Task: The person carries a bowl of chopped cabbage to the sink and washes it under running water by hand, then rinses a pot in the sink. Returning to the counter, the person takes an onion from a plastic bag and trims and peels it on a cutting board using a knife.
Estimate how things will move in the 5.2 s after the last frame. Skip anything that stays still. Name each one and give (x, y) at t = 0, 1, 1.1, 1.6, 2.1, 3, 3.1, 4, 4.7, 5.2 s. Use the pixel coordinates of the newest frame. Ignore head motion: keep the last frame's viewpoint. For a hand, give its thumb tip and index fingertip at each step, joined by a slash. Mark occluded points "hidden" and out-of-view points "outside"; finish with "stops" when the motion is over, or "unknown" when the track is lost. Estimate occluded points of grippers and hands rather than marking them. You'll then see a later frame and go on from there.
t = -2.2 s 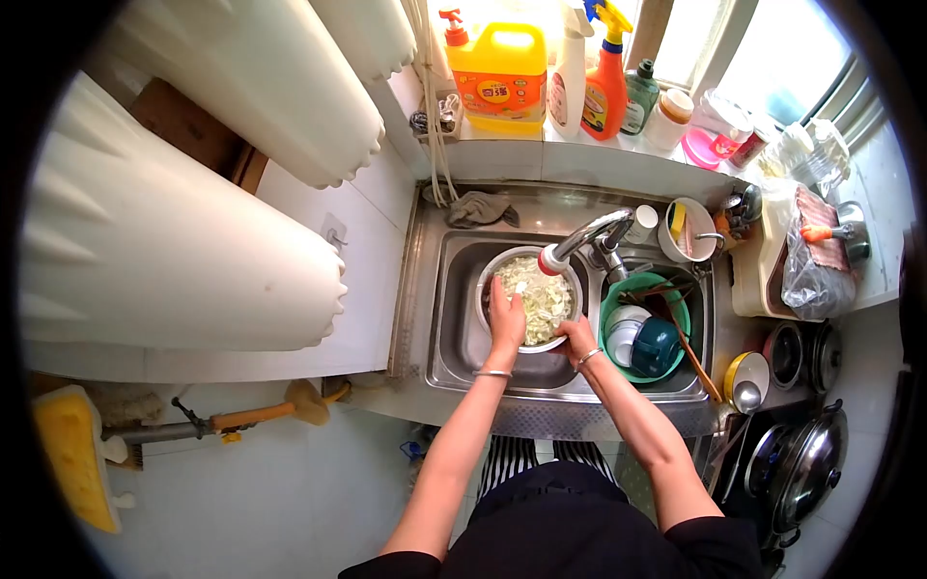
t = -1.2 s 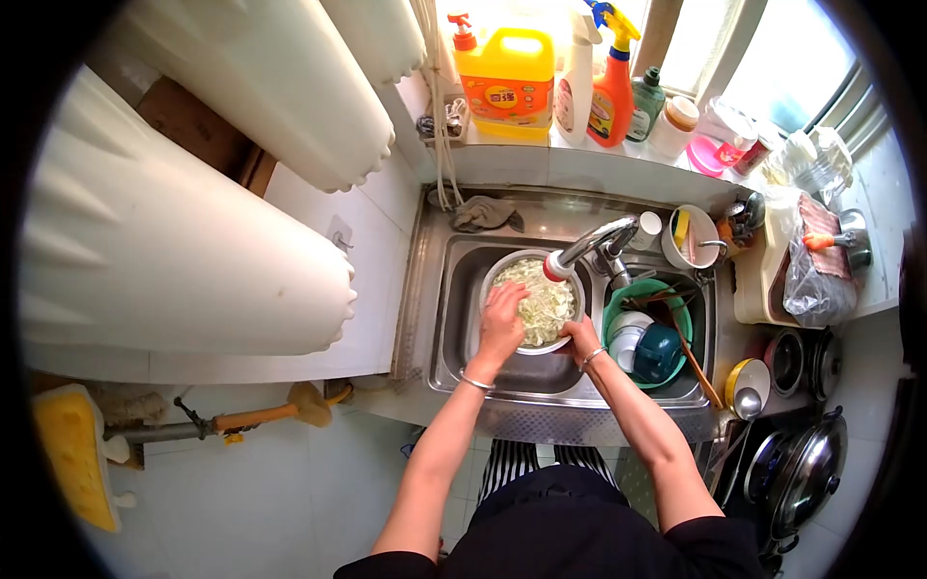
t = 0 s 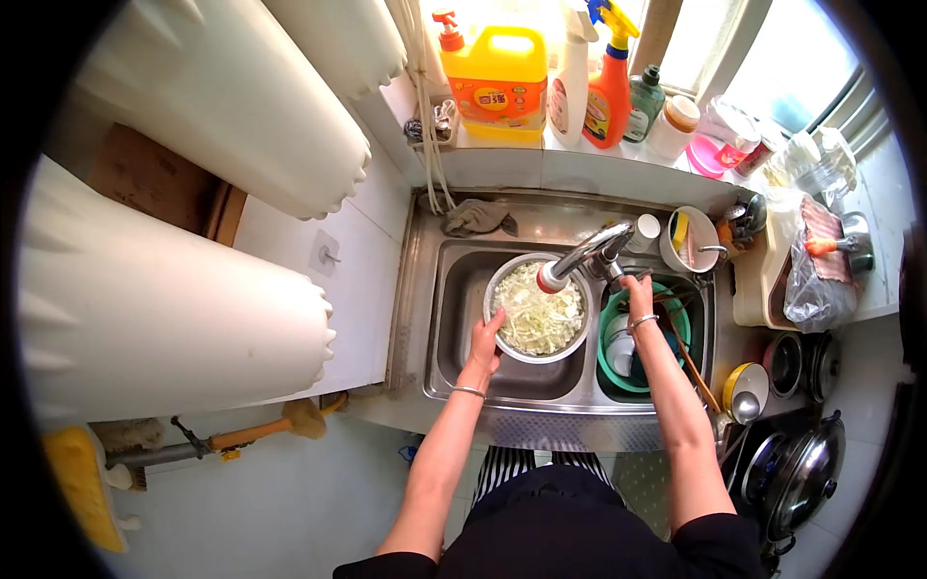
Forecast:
metal bowl of chopped cabbage: (539, 308) (508, 367) (498, 376) (445, 408) (422, 409) stops
left hand: (501, 310)/(507, 305) (469, 365)/(478, 357) (460, 377)/(468, 368) (410, 411)/(413, 401) (390, 408)/(392, 398) (419, 426)/(407, 391) (418, 423)/(407, 395) (406, 434)/(401, 419) (412, 426)/(401, 400) (401, 423)/(404, 414)
right hand: (623, 278)/(636, 273) (555, 364)/(556, 365) (545, 369)/(545, 372) (488, 400)/(491, 401) (462, 407)/(466, 407) (428, 423)/(420, 394) (426, 424)/(417, 403) (433, 430)/(425, 420) (433, 418)/(428, 412) (431, 418)/(420, 405)

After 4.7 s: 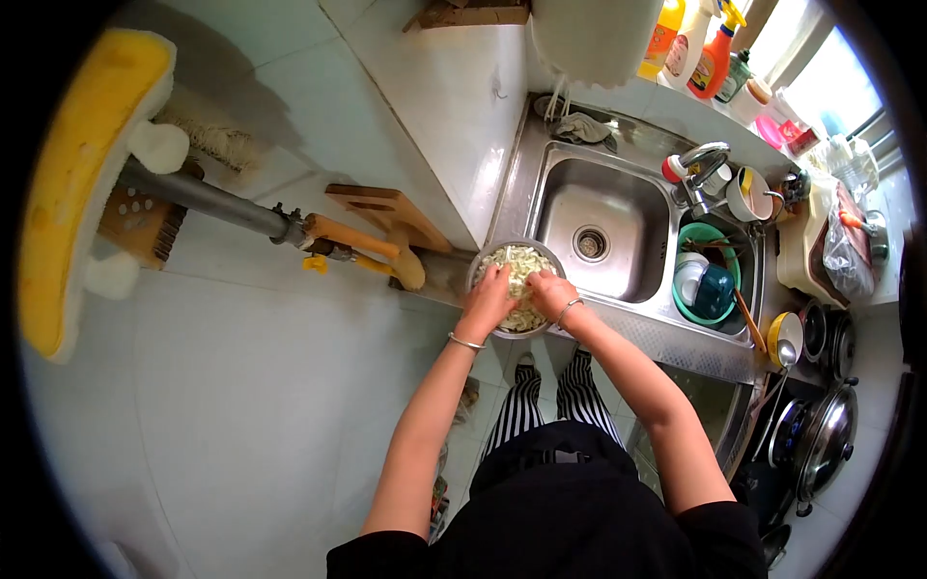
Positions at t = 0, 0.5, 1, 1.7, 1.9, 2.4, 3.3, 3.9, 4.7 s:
left hand: (513, 297)/(510, 265) (505, 290)/(509, 281) (501, 272)/(504, 265) (508, 283)/(512, 277) (508, 278)/(506, 271) (495, 283)/(506, 264) (605, 257)/(611, 223) (625, 281)/(623, 257) (819, 343)/(819, 343)
right hand: (537, 291)/(532, 285) (538, 288)/(528, 272) (542, 263)/(532, 252) (543, 287)/(534, 265) (548, 245)/(546, 227) (547, 257)/(541, 232) (620, 242)/(625, 219) (649, 270)/(648, 247) (822, 353)/(821, 351)

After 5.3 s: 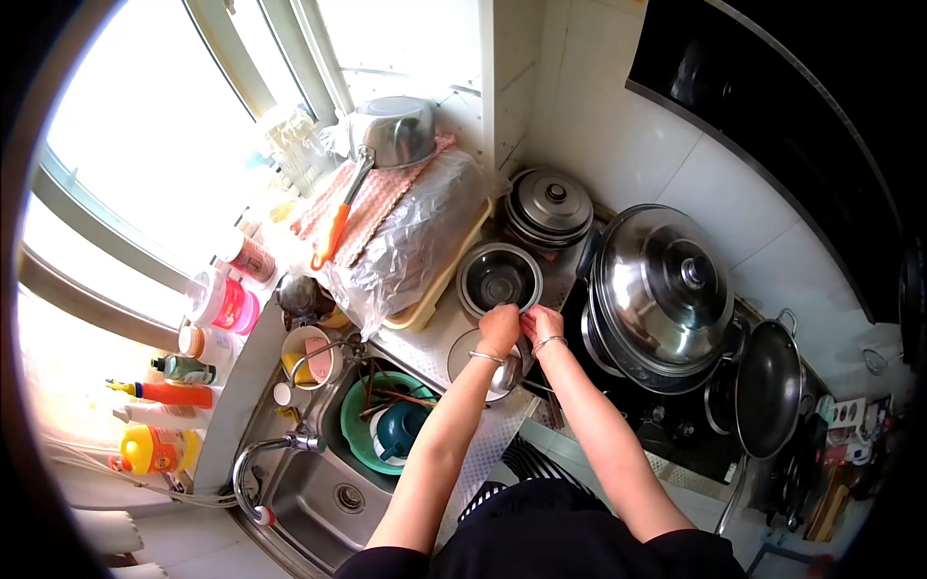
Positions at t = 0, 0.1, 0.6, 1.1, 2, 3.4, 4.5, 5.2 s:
empty steel bowl: (500, 281) (498, 282) (497, 282) (478, 377) (649, 563) outside (829, 527) (834, 512)
left hand: (511, 319)/(512, 319) (511, 318)/(512, 317) (509, 319)/(513, 308) (426, 393)/(429, 368) (633, 570)/(643, 556) (787, 574)/(787, 573) (832, 516)/(832, 514) (818, 498)/(822, 492)
right hand: (531, 307)/(529, 303) (532, 307)/(530, 303) (519, 299)/(522, 303) (520, 410)/(521, 410) (663, 570)/(666, 558) outside (825, 534)/(827, 529) (834, 515)/(835, 510)

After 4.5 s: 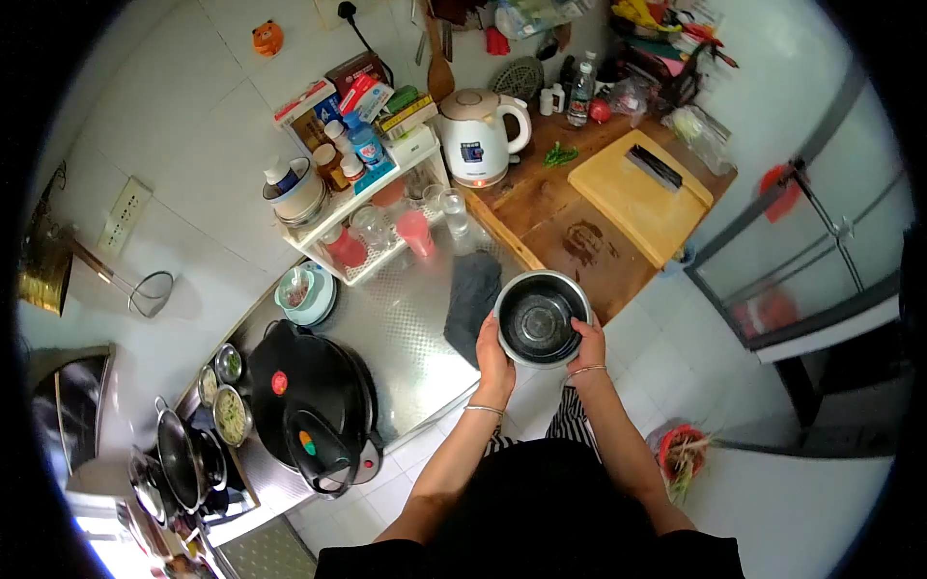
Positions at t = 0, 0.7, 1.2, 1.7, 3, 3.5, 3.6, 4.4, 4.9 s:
empty steel bowl: (543, 318) (557, 255) (622, 203) (620, 223) (562, 210) stops
dark gray cloth: (472, 301) (474, 293) (544, 228) (629, 304) (497, 275) stops
left hand: (491, 320)/(502, 307) (487, 299)/(480, 285) (578, 227)/(571, 211) (643, 294)/(645, 281) (596, 183)/(580, 168) (623, 191)/(610, 184) (624, 191)/(611, 182) (636, 162)/(632, 159) (654, 116)/(651, 115)
right hand: (572, 322)/(575, 303) (582, 245)/(575, 235) (645, 198)/(635, 192) (633, 212)/(621, 208) (613, 186)/(607, 171) (630, 188)/(621, 178) (629, 187)/(620, 178) (648, 147)/(642, 138) (644, 112)/(642, 111)

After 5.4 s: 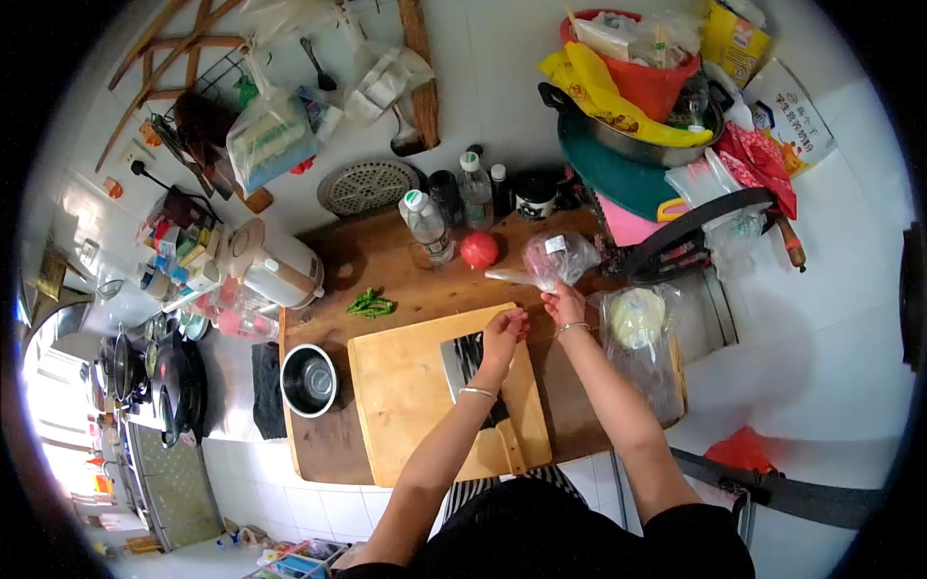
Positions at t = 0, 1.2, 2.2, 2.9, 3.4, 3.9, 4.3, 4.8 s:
crumpled clear plastic bag: (556, 261) (559, 303) (559, 284) (556, 266) (560, 267) (566, 273) (564, 280) (560, 272)
red onion: (545, 258) (547, 281) (550, 271) (542, 265) (543, 269) (541, 278) (527, 263) (498, 275)
left hand: (518, 316)/(521, 309) (489, 305)/(488, 300) (552, 300)/(557, 296) (537, 279)/(522, 254) (546, 265)/(534, 252) (554, 298)/(529, 259) (530, 256)/(524, 249) (478, 265)/(502, 263)
right hand: (556, 280)/(552, 283) (618, 327)/(624, 318) (551, 314)/(553, 303) (562, 268)/(577, 245) (566, 252)/(571, 251) (570, 260)/(567, 263) (576, 260)/(577, 257) (566, 257)/(587, 241)

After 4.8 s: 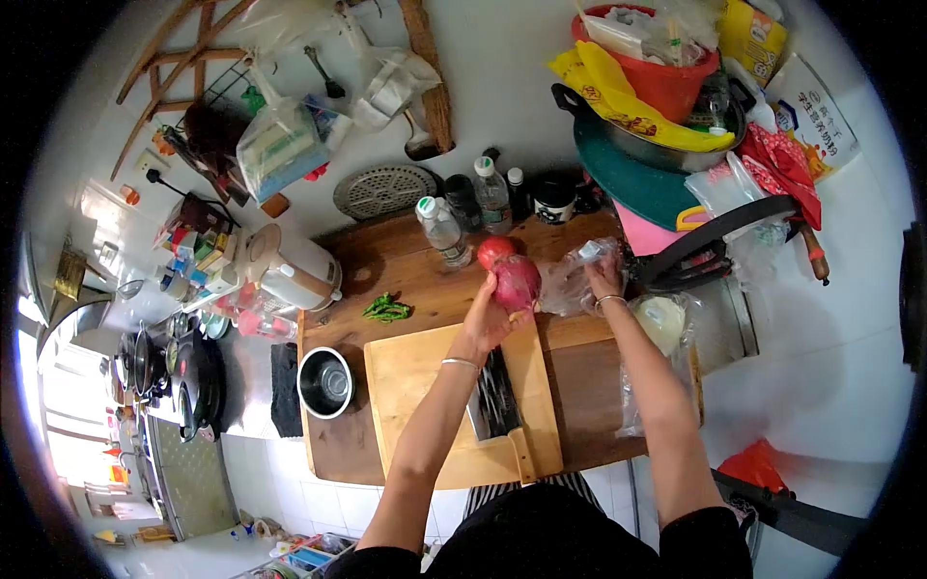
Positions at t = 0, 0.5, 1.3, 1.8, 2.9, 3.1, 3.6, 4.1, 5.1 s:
red onion: (514, 282) (475, 393) (454, 467) (503, 457) (495, 455) (496, 454) (496, 454) (503, 460) (494, 468)
cleaver with wooden handle: (495, 400) (495, 400) (507, 408) (553, 458) (524, 482) (520, 480) (503, 463) (502, 447) (503, 462)
left hand: (491, 274)/(517, 271) (462, 400)/(468, 366) (454, 473)/(453, 448) (515, 461)/(487, 445) (500, 460)/(477, 450) (503, 462)/(479, 451) (505, 465)/(480, 452) (516, 472)/(480, 453) (508, 478)/(479, 458)
right hand: (585, 263)/(607, 245) (556, 331)/(554, 317) (533, 464)/(534, 455) (573, 523)/(591, 503) (567, 530)/(576, 514) (563, 529)/(572, 513) (545, 514)/(556, 497) (537, 485)/(551, 474) (536, 504)/(553, 496)

